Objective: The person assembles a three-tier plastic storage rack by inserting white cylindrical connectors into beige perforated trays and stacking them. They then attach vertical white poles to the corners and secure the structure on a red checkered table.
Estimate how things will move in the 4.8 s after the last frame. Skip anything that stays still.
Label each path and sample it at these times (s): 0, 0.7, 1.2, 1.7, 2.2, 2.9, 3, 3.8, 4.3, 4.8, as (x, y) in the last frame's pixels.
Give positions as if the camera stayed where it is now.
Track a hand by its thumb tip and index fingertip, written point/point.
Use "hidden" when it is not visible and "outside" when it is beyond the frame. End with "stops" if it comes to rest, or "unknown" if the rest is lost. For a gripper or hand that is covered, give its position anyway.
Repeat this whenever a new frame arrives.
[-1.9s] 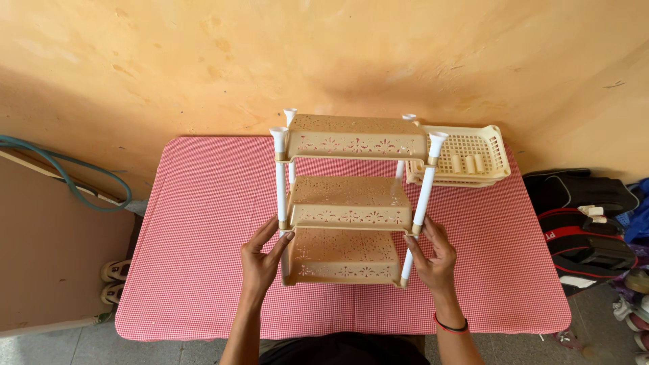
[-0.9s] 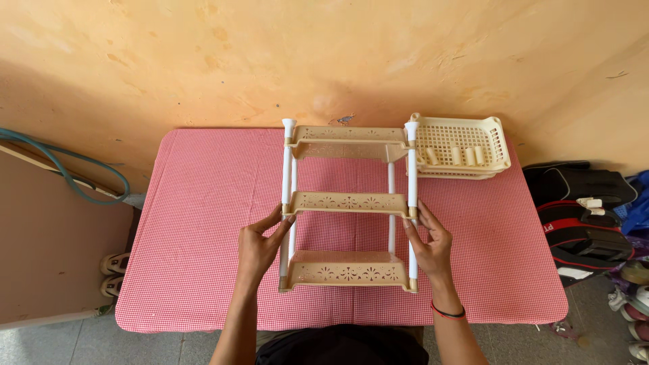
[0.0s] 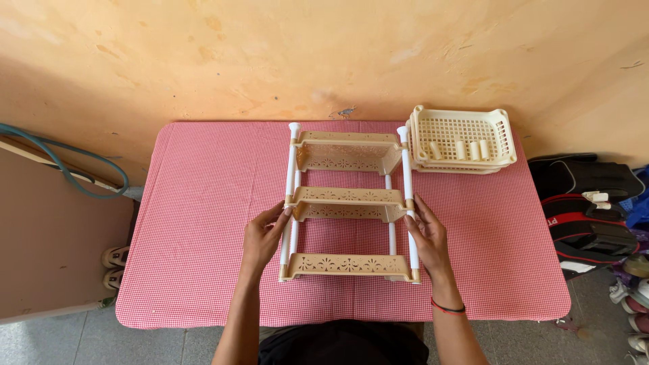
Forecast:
beige three-tier plastic rack with white poles: (348, 202) (351, 204) (352, 197) (369, 196) (375, 177) (377, 144) (377, 144) (372, 150) (359, 154) (353, 158)
left hand: (287, 215)/(285, 207) (289, 284)/(289, 271) (292, 273)/(293, 265) (294, 250)/(279, 218) (306, 227)/(276, 187) (330, 205)/(298, 166) (329, 204)/(299, 167) (335, 196)/(292, 160) (307, 158)/(283, 124) (304, 172)/(284, 141)
right hand: (406, 218)/(412, 196) (420, 287)/(416, 264) (415, 271)/(416, 262) (454, 261)/(461, 215) (479, 226)/(475, 166) (440, 194)/(460, 152) (435, 194)/(457, 153) (406, 232)/(412, 209) (336, 279)/(343, 232) (332, 282)/(338, 247)

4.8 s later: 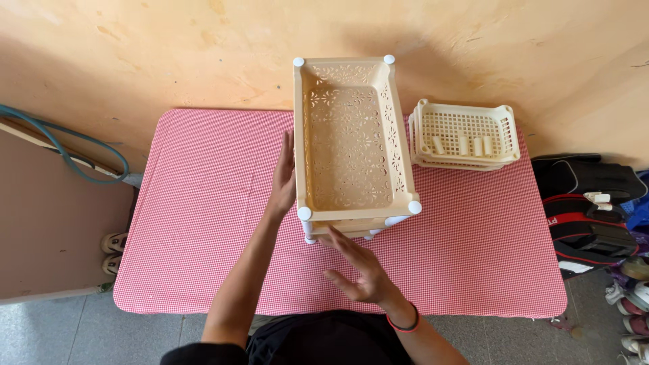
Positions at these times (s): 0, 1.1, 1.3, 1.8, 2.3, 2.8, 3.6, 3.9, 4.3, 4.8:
beige three-tier plastic rack with white poles: (352, 150) (353, 154) (358, 172) (358, 194) (354, 182) (354, 175) (354, 147) (353, 146) (354, 152) (351, 158)
left hand: (302, 163)/(284, 130) (313, 238)/(309, 220) (314, 238)/(306, 218) (315, 215)/(310, 197) (304, 204)/(299, 168) (293, 232)/(311, 197) (324, 239)/(313, 204) (323, 236)/(315, 205) (323, 241)/(316, 210) (323, 243)/(316, 211)
right hand: (326, 274)/(334, 240) (382, 238)/(395, 212) (390, 241)/(421, 211) (408, 215)/(432, 181) (403, 206)/(421, 168) (396, 237)/(411, 195) (367, 248)/(402, 206) (369, 243)/(401, 208) (376, 245)/(406, 208) (374, 245)/(404, 207)

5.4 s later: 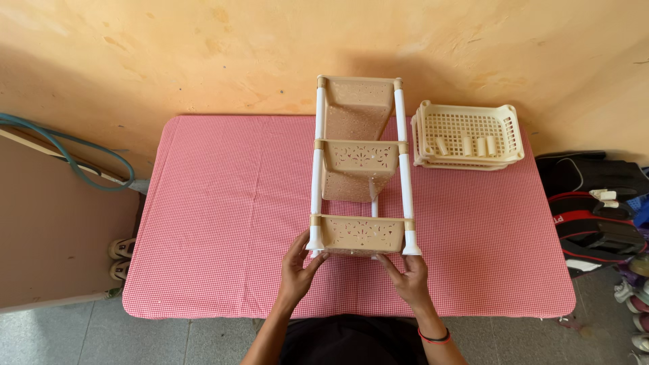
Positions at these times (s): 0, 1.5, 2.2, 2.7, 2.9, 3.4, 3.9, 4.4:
beige three-tier plastic rack with white poles: (360, 166) (370, 189) (371, 165) (369, 128) (363, 140) stops
left hand: (327, 255)/(315, 228) (323, 222)/(320, 197) (316, 202)/(320, 184) (329, 212)/(317, 184) (320, 203)/(317, 181) (321, 206)/(317, 183) (318, 223)/(312, 199) (323, 224)/(316, 205)
right hand: (379, 259)/(384, 248) (419, 227)/(423, 191) (384, 261)/(411, 215) (396, 214)/(405, 190) (398, 208)/(403, 190) (398, 210)/(405, 191) (393, 222)/(408, 197) (376, 233)/(401, 208)

